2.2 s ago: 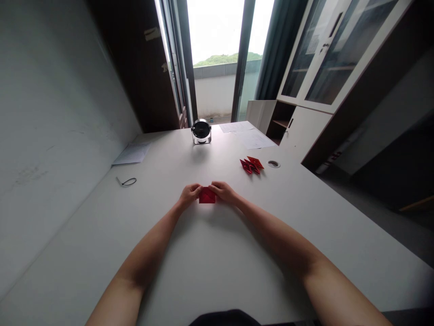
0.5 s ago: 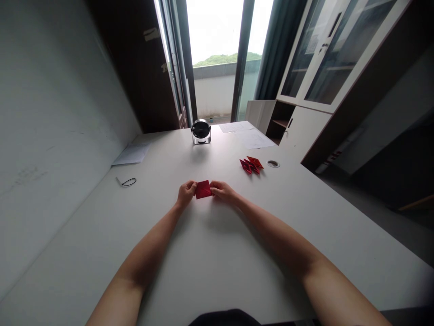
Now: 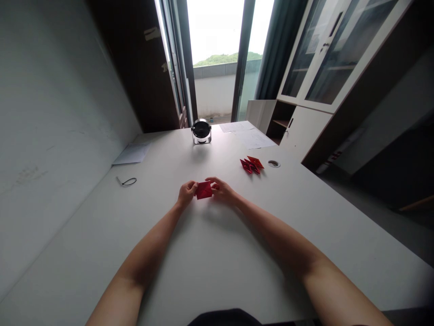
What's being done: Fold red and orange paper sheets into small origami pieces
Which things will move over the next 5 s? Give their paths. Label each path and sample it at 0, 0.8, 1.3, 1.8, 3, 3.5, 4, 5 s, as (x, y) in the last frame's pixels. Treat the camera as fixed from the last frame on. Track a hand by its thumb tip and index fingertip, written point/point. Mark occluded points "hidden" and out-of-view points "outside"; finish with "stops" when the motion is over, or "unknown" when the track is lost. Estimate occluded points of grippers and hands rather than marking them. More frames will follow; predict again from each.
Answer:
red origami paper: (204, 190) (205, 195) (209, 196) (210, 194) (207, 180) (207, 178) (204, 181) (206, 181)
right hand: (210, 191)/(206, 183) (207, 195)/(206, 195) (208, 193)/(210, 190) (210, 187)/(212, 190) (211, 186)/(209, 185) (210, 185)/(209, 185) (212, 187)/(213, 190) (211, 185)/(211, 185)

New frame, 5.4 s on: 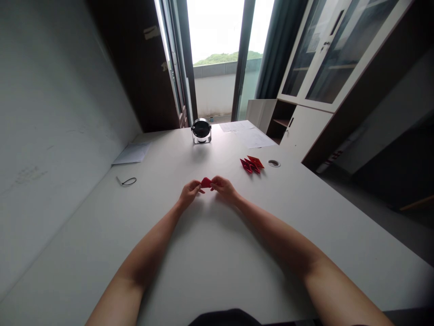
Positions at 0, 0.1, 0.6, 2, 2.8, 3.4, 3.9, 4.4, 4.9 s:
red origami paper: (206, 183) (206, 183) (206, 184) (204, 193) (206, 189) (207, 183) (205, 183) (208, 185) (208, 189)
right hand: (210, 185)/(213, 185) (211, 185)/(213, 184) (211, 184)/(211, 182) (208, 190)/(209, 193) (212, 183)/(214, 186) (207, 189)/(206, 191) (209, 186)/(209, 193) (211, 185)/(209, 187) (210, 185)/(211, 185)

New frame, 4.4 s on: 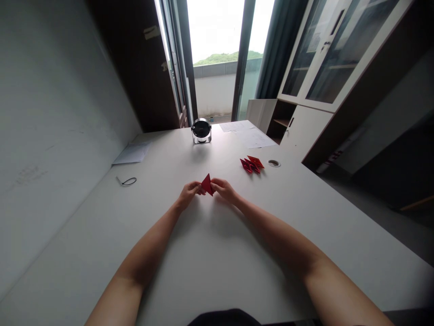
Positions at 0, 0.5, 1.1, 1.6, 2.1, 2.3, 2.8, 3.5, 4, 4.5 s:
left hand: (202, 185)/(204, 187) (202, 184)/(205, 189) (201, 185)/(202, 187) (202, 185)/(204, 187) (200, 183)/(200, 186) (202, 185)/(202, 188) (202, 185)/(201, 185) (201, 189)/(201, 190) (196, 183)/(196, 184) (196, 183)/(196, 184)

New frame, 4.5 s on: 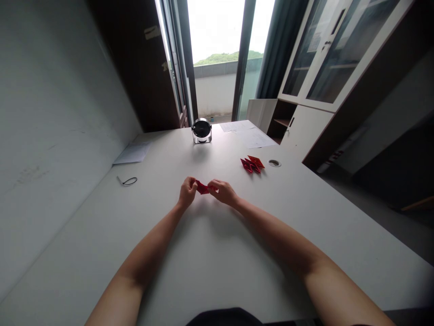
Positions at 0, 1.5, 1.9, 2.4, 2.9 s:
left hand: (196, 183)/(196, 184) (203, 188)/(205, 189) (202, 185)/(203, 186) (197, 183)/(196, 186) (194, 183)/(195, 184)

